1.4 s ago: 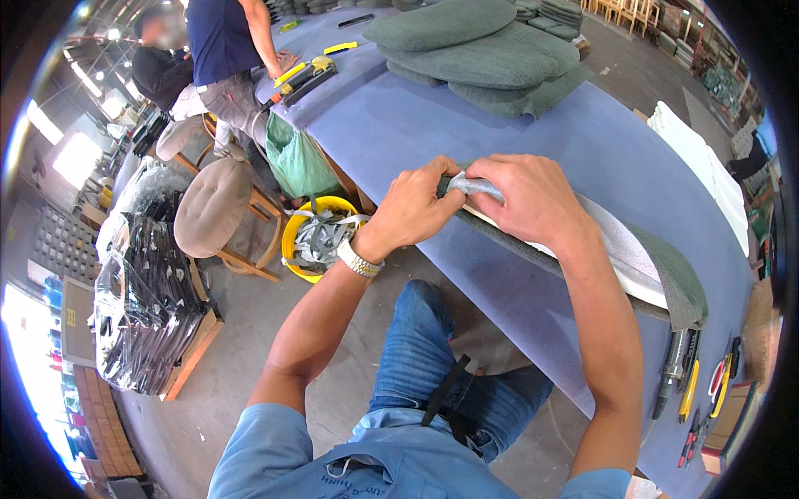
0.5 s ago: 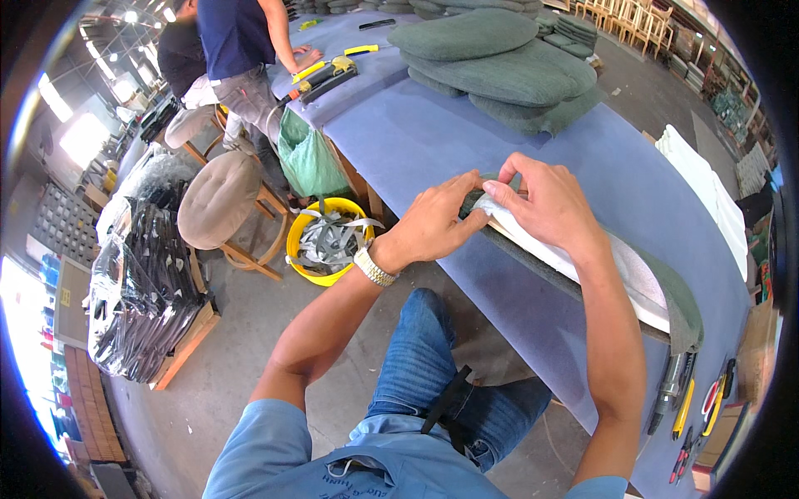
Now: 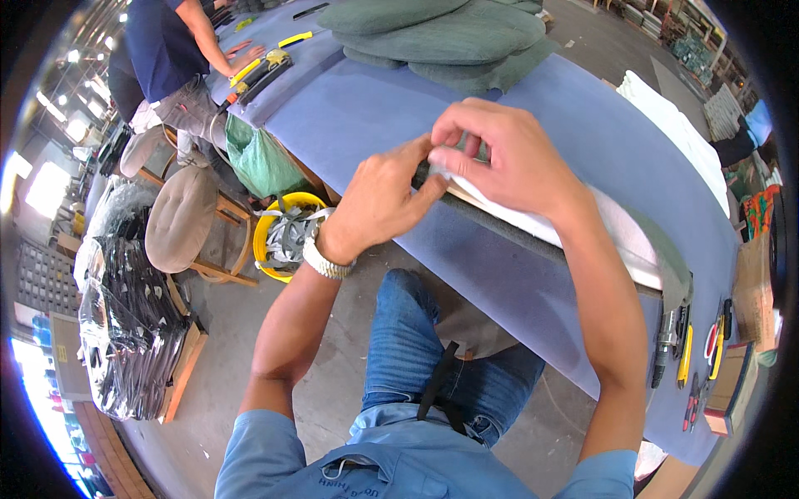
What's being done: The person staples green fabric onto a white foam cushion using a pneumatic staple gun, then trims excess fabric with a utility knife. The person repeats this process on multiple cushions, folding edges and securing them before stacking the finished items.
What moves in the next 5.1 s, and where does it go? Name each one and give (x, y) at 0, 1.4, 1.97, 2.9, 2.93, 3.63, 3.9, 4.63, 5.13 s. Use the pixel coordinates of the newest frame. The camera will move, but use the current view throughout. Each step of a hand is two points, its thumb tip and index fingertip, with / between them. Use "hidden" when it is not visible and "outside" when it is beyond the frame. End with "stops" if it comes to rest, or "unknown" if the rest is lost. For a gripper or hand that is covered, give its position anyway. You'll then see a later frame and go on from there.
green fabric-covered foam cushion: (574, 225) (564, 219) (559, 224) (550, 230) (556, 226) (600, 165) (613, 163) (551, 251) (539, 243)
left hand: (435, 181)/(428, 154) (414, 192)/(414, 180) (413, 205)/(413, 192) (453, 248)/(458, 179) (457, 246)/(464, 178) (506, 200)/(501, 148) (526, 208)/(539, 163) (400, 239)/(411, 224) outside/(611, 476)
right hand: (448, 154)/(447, 144) (425, 181)/(425, 169) (427, 194)/(432, 184) (482, 224)/(468, 207) (489, 220)/(474, 202) (521, 153)/(518, 129) (545, 148)/(554, 111) (682, 288)/(669, 287) (670, 282)/(664, 276)

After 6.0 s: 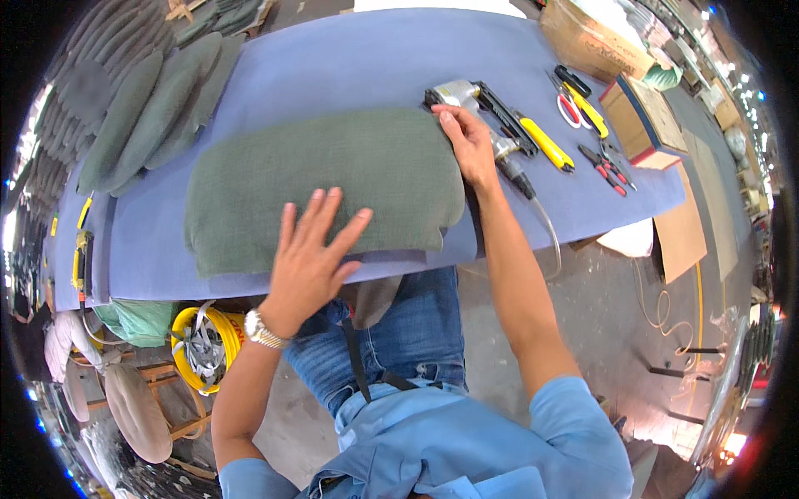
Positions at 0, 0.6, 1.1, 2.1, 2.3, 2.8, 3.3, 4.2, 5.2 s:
green fabric-covered foam cushion: (327, 190) (319, 194) (294, 209) (251, 157) (257, 169) (266, 161) (273, 158) (241, 156) (276, 180)
yellow utility knife: (544, 142) (544, 142) (544, 142) (544, 142) (544, 142) (544, 142) (544, 142) (551, 146) (296, 278)
left hand: (349, 269)/(362, 211) (226, 235)/(206, 207) (116, 273)/(152, 219) (180, 279)/(212, 244) (203, 303)/(192, 265) (251, 310)/(216, 273) (246, 317)/(214, 277) (236, 303)/(206, 260) (266, 328)/(238, 294)
right hand: (446, 117)/(439, 115) (453, 120)/(443, 116) (474, 77)/(433, 104) (220, 244)/(215, 225) (218, 257)/(218, 237) (207, 255)/(211, 232) (194, 266)/(193, 238) (564, 158)/(566, 140) (324, 291)/(288, 262)

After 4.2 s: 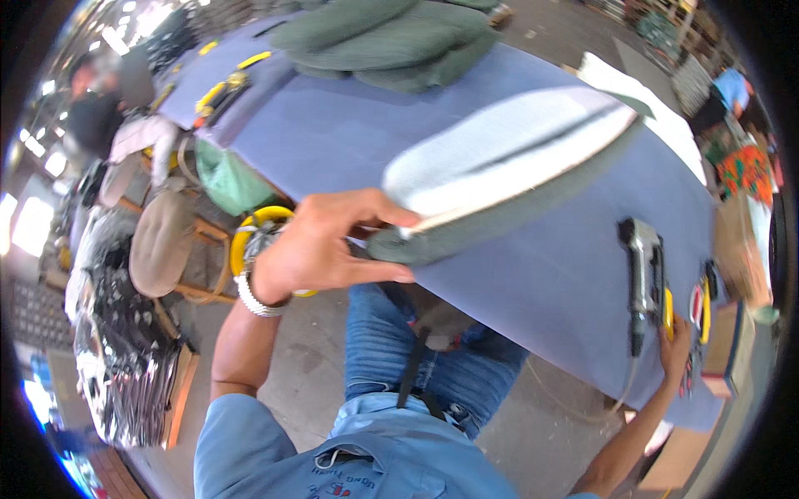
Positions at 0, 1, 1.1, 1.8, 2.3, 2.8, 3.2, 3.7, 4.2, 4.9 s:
green fabric-covered foam cushion: (512, 168) (529, 216) (529, 216) (532, 217) (534, 227) (535, 226) (537, 224) (518, 176) (493, 142) (476, 143)
yellow utility knife: (668, 312) (498, 311) (495, 310) (483, 310) (481, 317) (480, 315) (483, 311) (685, 264) (675, 316) (675, 316)
left hand: (406, 279)/(410, 222) (417, 319)/(422, 277) (417, 319)/(423, 277) (414, 327)/(423, 281) (415, 333)/(426, 293) (418, 336)/(421, 297) (413, 329)/(414, 290) (413, 272)/(412, 209) (413, 165)/(421, 118) (407, 143)/(415, 117)
right hand: (670, 328)/(680, 314) (508, 334)/(504, 293) (501, 334)/(500, 292) (491, 340)/(484, 292) (496, 345)/(490, 306) (498, 341)/(497, 308) (497, 338)/(491, 298) (680, 272)/(686, 261) (651, 209)/(656, 178) (440, 123)/(423, 111)

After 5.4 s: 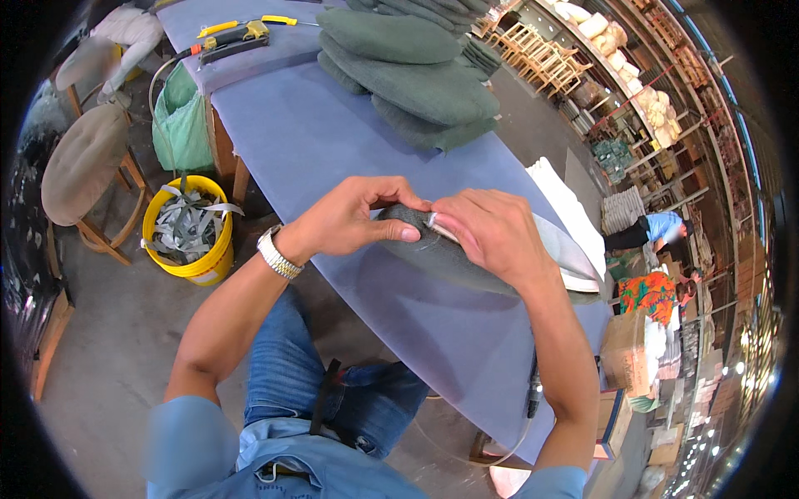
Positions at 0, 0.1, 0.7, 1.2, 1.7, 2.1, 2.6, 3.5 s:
green fabric-covered foam cushion: (493, 252) (488, 257) (504, 285) (494, 296) (490, 301) (487, 305) (498, 308) (443, 312)
left hand: (411, 239)/(422, 213) (400, 249)/(413, 221) (379, 270)/(408, 251) (352, 291)/(368, 267) (349, 300)/(369, 280) (342, 306)/(356, 284) (355, 307)/(378, 284) (359, 237)/(365, 205)
right hand: (435, 221)/(443, 214) (426, 229)/(434, 222) (434, 258)/(434, 236) (393, 265)/(406, 252) (389, 268)/(399, 255) (380, 273)/(396, 261) (412, 305)/(406, 285) (519, 373)/(528, 366)

